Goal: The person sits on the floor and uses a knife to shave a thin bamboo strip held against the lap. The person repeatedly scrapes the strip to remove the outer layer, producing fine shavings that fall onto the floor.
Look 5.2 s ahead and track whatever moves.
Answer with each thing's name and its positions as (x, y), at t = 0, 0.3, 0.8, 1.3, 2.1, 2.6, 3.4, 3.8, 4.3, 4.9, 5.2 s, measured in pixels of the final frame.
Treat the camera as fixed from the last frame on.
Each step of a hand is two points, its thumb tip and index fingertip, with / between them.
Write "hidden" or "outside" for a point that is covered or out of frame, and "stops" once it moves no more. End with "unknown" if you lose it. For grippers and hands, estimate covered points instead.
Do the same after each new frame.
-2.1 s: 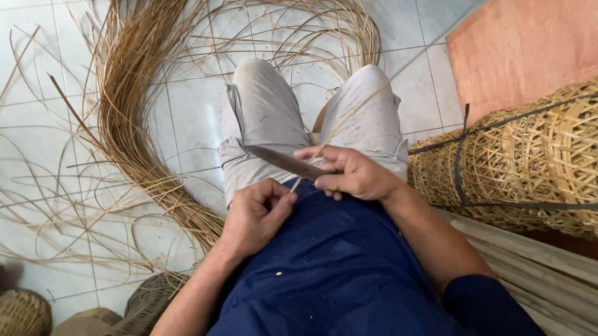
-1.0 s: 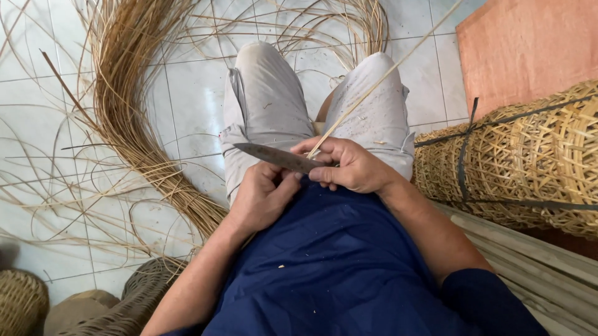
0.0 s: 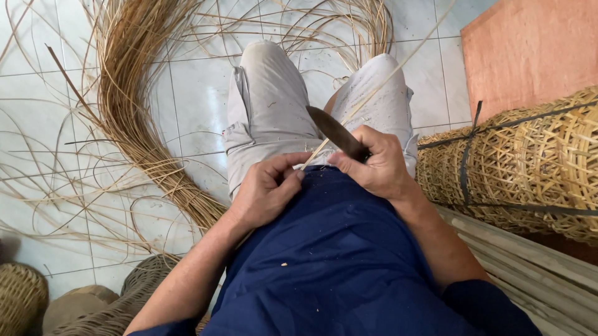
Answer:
knife with black handle: (348, 143) (319, 157) (315, 168) (392, 100) (315, 153) (323, 147) (330, 155) (335, 143) (407, 117) (445, 74) (343, 150)
thin bamboo strip: (363, 103) (347, 115) (310, 178) (358, 122) (371, 95) (371, 95) (371, 100) (363, 103) (340, 109) (326, 135) (341, 118)
left hand: (300, 175)/(307, 160) (306, 170)/(308, 164) (311, 180)/(303, 191) (296, 185)/(303, 171) (311, 154)/(307, 162) (295, 173)/(297, 166) (289, 185)/(293, 183) (287, 191)/(289, 187) (265, 201)/(266, 199) (259, 214)/(261, 212) (288, 179)/(289, 171)
right hand: (331, 153)/(349, 156) (312, 166)/(320, 155) (322, 172)/(326, 169) (381, 103)/(386, 118) (321, 168)/(301, 138) (331, 163)/(314, 138) (336, 171)/(316, 137) (341, 161)/(326, 144) (403, 125)/(385, 102) (435, 86)/(426, 60) (352, 166)/(333, 143)

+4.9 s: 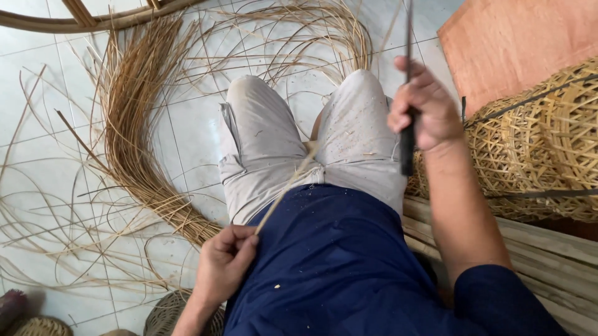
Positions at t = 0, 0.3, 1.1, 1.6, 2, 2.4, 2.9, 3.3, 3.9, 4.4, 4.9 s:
knife with black handle: (408, 84) (329, 167) (302, 175) (348, 126) (380, 91) (337, 152) (315, 170) (316, 175) (359, 113) (400, 137) (331, 144)
thin bamboo strip: (313, 154) (323, 137) (338, 110) (330, 125) (335, 126) (330, 130) (302, 168) (306, 156) (328, 133) (317, 129) (337, 130)
left hand: (258, 239)/(261, 237) (281, 202)/(282, 193) (297, 184)/(295, 186) (282, 217)/(282, 216) (270, 225)/(269, 232) (272, 223)/(271, 228) (297, 190)/(295, 189) (277, 215)/(278, 214) (243, 245)/(244, 251) (254, 214)/(254, 214) (293, 189)/(294, 187)
right hand: (401, 97)/(389, 74) (340, 180)/(319, 161) (311, 188)/(293, 168) (348, 135)/(333, 118) (373, 111)/(359, 90) (340, 159)/(328, 139) (323, 181)/(301, 155) (325, 185)/(304, 167) (357, 120)/(341, 104) (406, 107)/(391, 93) (334, 152)/(318, 135)

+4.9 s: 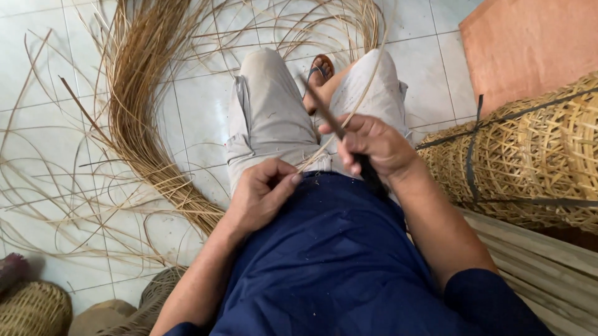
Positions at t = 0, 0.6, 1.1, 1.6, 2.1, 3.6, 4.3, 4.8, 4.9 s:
knife with black handle: (340, 133) (363, 104) (361, 107) (339, 139) (318, 155) (298, 160) (300, 166) (364, 105) (360, 127)
thin bamboo strip: (348, 119) (336, 122) (328, 134) (324, 139) (334, 124) (296, 137) (308, 134) (313, 157) (293, 154)
left hand: (297, 177)/(298, 175) (292, 184)/(292, 185) (289, 191)/(290, 191) (302, 170)/(304, 164) (290, 175)/(288, 176) (282, 191)/(275, 156) (285, 162)/(286, 171) (291, 197)/(295, 202) (279, 183)/(286, 190)
right hand: (342, 142)/(327, 124) (364, 120)/(350, 92) (361, 118)/(352, 88) (343, 151)/(329, 126) (328, 169)/(307, 140) (305, 172)/(283, 141) (311, 178)/(291, 143) (359, 122)/(352, 84) (357, 136)/(341, 108)

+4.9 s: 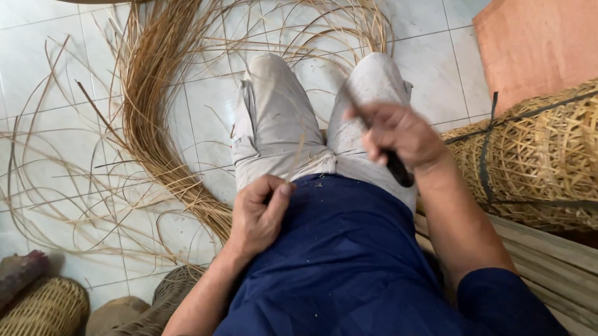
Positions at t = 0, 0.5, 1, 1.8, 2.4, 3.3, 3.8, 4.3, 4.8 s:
knife with black handle: (367, 126) (383, 103) (372, 102) (357, 133) (330, 146) (354, 136) (347, 134) (369, 106) (382, 96)
thin bamboo strip: (299, 154) (315, 148) (334, 123) (321, 138) (329, 127) (322, 140) (333, 133) (334, 129) (330, 122)
left hand: (285, 183)/(292, 190) (291, 191)/(298, 194) (278, 181)/(284, 190) (285, 181)/(286, 185) (299, 166)/(300, 166) (294, 186)/(294, 188) (292, 192)/(291, 192) (286, 199)/(285, 199) (285, 187)/(284, 188)
right hand: (365, 135)/(347, 107) (381, 116)/(365, 82) (375, 114)/(366, 87) (357, 139)/(340, 113) (338, 156)/(319, 134) (347, 133)/(331, 105) (353, 146)/(338, 120) (368, 117)/(358, 91) (378, 107)/(363, 70)

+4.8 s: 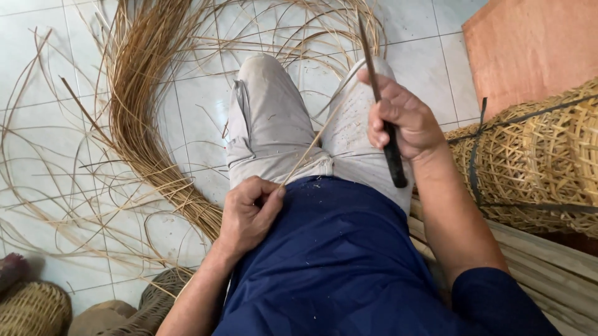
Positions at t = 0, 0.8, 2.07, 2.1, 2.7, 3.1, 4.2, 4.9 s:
knife with black handle: (378, 100) (372, 105) (342, 142) (350, 132) (317, 166) (340, 162) (346, 132) (330, 172)
thin bamboo strip: (327, 124) (352, 126) (344, 118) (343, 116) (342, 118) (333, 122) (349, 113) (377, 143)
left hand: (281, 190)/(280, 191) (305, 187)/(308, 182) (290, 191)/(290, 193) (288, 193)/(288, 195) (291, 189)/(292, 190) (285, 190)/(284, 193) (295, 190)/(294, 190) (296, 176)/(297, 178)
right hand: (375, 110)/(360, 73) (372, 119)/(359, 95) (346, 153)/(330, 125) (354, 144)/(339, 116) (329, 179)/(308, 153) (345, 176)/(321, 141) (330, 156)/(332, 136) (319, 180)/(334, 184)

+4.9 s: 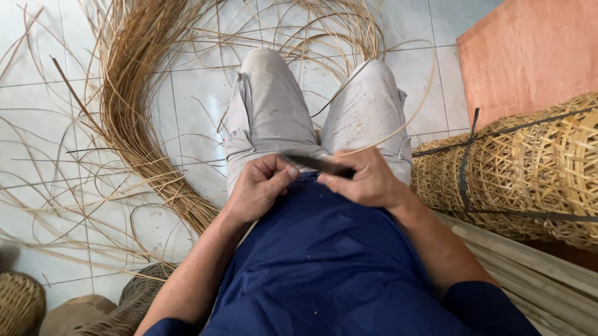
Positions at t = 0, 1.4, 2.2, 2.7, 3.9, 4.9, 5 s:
knife with black handle: (331, 168) (313, 183) (356, 128) (373, 124) (379, 126) (349, 144) (346, 147)
thin bamboo strip: (378, 142) (306, 108) (340, 107) (354, 115) (347, 112) (347, 108) (344, 107)
left hand: (296, 171)/(296, 173) (288, 148)/(290, 153) (302, 159)/(301, 163) stops
right hand: (320, 175)/(334, 180) (306, 187)/(318, 192) (330, 134)/(330, 135) (337, 129)/(334, 123) (342, 126)/(341, 121) (321, 144)/(321, 150) (322, 145)/(322, 152)

